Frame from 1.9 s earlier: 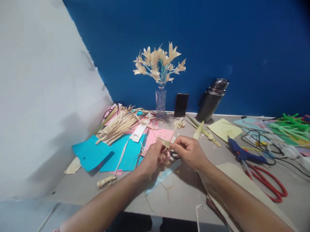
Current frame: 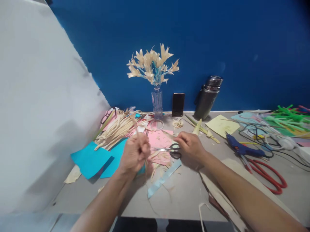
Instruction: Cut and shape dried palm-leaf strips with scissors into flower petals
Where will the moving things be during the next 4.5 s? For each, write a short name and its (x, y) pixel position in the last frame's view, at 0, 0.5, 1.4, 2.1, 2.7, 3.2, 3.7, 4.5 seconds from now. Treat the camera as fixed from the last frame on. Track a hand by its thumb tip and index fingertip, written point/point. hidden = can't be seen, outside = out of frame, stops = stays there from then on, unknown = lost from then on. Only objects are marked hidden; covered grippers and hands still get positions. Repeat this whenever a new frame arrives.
dried palm-leaf strip: (170, 135) (162, 140) (173, 129) (163, 146) (163, 140) (164, 150) (172, 134) (167, 145)
thin wooden stick: (139, 135) (175, 133) (156, 128) (170, 143) (172, 138) (166, 142) (156, 130) (162, 139)
left hand: (150, 136)/(146, 145) (169, 145)/(168, 151) (152, 135)/(151, 142) (165, 146)/(162, 155) (168, 148)/(169, 151) (164, 144)/(163, 163) (158, 140)/(158, 145) (157, 140)/(155, 158)
right hand: (174, 140)/(178, 146) (169, 143)/(175, 152) (181, 133)/(184, 141) (168, 152)/(173, 156) (172, 144)/(177, 151) (167, 150)/(172, 156) (179, 134)/(182, 141) (173, 143)/(177, 150)

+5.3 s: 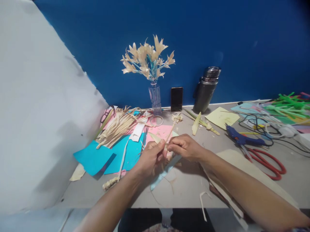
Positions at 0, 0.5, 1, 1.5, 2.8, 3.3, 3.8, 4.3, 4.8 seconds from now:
dried palm-leaf strip: (157, 139) (171, 121) (159, 138) (165, 130) (156, 141) (167, 122) (156, 136) (164, 130) (163, 139)
thin wooden stick: (169, 137) (160, 130) (169, 135) (163, 151) (172, 137) (164, 137) (172, 133) (165, 124) (168, 131)
left hand: (166, 139)/(165, 158) (161, 133)/(163, 140) (166, 138)/(162, 156) (169, 139)/(168, 145) (172, 141)/(165, 158) (169, 142)/(168, 143) (166, 138)/(164, 155) (162, 133)/(164, 146) (164, 137)/(163, 158)
right hand: (167, 147)/(173, 154) (177, 130)/(182, 137) (168, 145)/(175, 151) (173, 136)/(179, 144) (168, 152)/(173, 158) (175, 134)/(179, 141) (167, 146)/(170, 152) (171, 136)/(178, 144) (167, 145)/(173, 152)

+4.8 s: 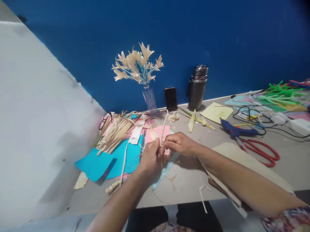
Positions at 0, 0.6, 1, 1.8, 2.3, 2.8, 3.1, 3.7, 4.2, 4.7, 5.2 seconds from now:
dried palm-leaf strip: (159, 140) (153, 132) (158, 137) (158, 138) (161, 122) (156, 139) (162, 118) (155, 140) (163, 117) (150, 143) (158, 137)
thin wooden stick: (163, 131) (152, 125) (151, 125) (165, 131) (163, 149) (160, 133) (155, 145) (163, 133) (155, 144) (157, 133) (165, 129)
left hand: (160, 138)/(160, 157) (164, 138)/(159, 143) (166, 143)/(161, 142) (162, 139)/(163, 156) (163, 139)/(169, 143) (156, 136)/(158, 156) (154, 134)/(161, 141) (163, 139)/(163, 159) (157, 136)/(162, 143) (158, 138)/(160, 158) (167, 139)/(163, 154)
right hand: (163, 144)/(170, 151) (165, 138)/(170, 145) (166, 140)/(168, 143) (163, 143)/(168, 147) (172, 127)/(179, 132) (165, 142)/(171, 145) (175, 122)/(181, 129) (164, 143)/(170, 147) (176, 122)/(181, 128) (166, 146)/(171, 149) (166, 139)/(170, 143)

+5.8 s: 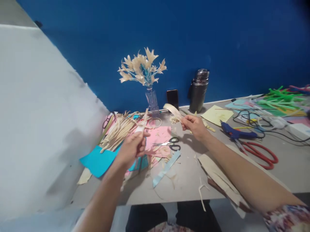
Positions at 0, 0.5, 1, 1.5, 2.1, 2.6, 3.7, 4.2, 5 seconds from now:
dried palm-leaf strip: (173, 111) (160, 125) (167, 141) (169, 137) (172, 135) (178, 151) (143, 145) (132, 143) (136, 147)
thin wooden stick: (143, 129) (106, 156) stops
small black-handled scissors: (170, 144) (170, 144) (170, 144) (170, 144) (170, 144) hidden (168, 146) (159, 148) (158, 153)
left hand: (145, 135)/(147, 137) (168, 136)/(165, 138) (170, 141)/(165, 142) (169, 141)/(166, 144) (175, 147)/(170, 148) (179, 147)/(176, 145) (135, 147)/(135, 151) (126, 141)/(127, 145) (130, 143)/(131, 147)
right hand: (181, 118)/(183, 124) (165, 136)/(169, 139) (166, 136)/(171, 140) (168, 136)/(167, 137) (170, 130)/(169, 132) (174, 126)/(170, 129) (176, 144)/(175, 144) (170, 159)/(169, 156) (168, 168)/(170, 163)

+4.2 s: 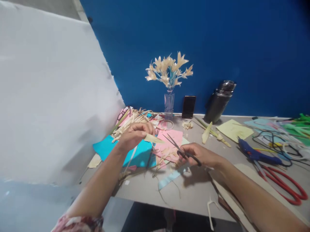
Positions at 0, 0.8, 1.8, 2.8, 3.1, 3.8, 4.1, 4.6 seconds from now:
dried palm-leaf strip: (152, 139) (154, 143) (153, 145) (164, 137) (167, 126) (167, 137) (164, 133) (165, 133)
small black-handled scissors: (179, 150) (176, 155) (177, 159) (180, 146) (181, 148) (181, 150) (178, 151) (181, 144)
left hand: (147, 135)/(146, 139) (150, 138)/(149, 143) (149, 140)/(148, 144) (157, 137)/(156, 142) (164, 132)/(163, 137) (169, 140)/(164, 145) (169, 130)/(168, 138) (171, 122)/(169, 124)
right hand: (186, 164)/(183, 161) (183, 172)/(183, 168) (181, 177)/(185, 171) (181, 161)/(181, 162) (179, 163)/(179, 159) (177, 164)/(182, 161) (175, 164)/(185, 162) (183, 151)/(188, 153)

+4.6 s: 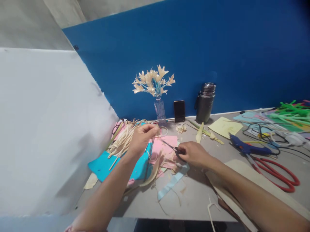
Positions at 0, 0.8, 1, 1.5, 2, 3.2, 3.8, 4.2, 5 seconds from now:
dried palm-leaf strip: (156, 140) (158, 139) (159, 139) (159, 139) (171, 143) (170, 147) (161, 139) stops
small black-handled scissors: (174, 149) (170, 150) (170, 150) (171, 150) (182, 139) (178, 139) (170, 150) stops
left hand: (160, 129)/(159, 132) (158, 134)/(156, 138) (159, 134)/(157, 138) (159, 135)/(155, 137) (171, 143)/(166, 145) (170, 144)/(166, 147) (165, 143)/(162, 146) (164, 144)/(160, 146) (162, 146)/(160, 146)
right hand: (178, 155)/(183, 156) (169, 160)/(177, 161) (168, 162)/(178, 162) (169, 159)/(179, 162) (173, 148)/(176, 142) (174, 142)/(175, 149) (167, 157)/(173, 166) (167, 159)/(176, 167) (168, 160)/(175, 166)

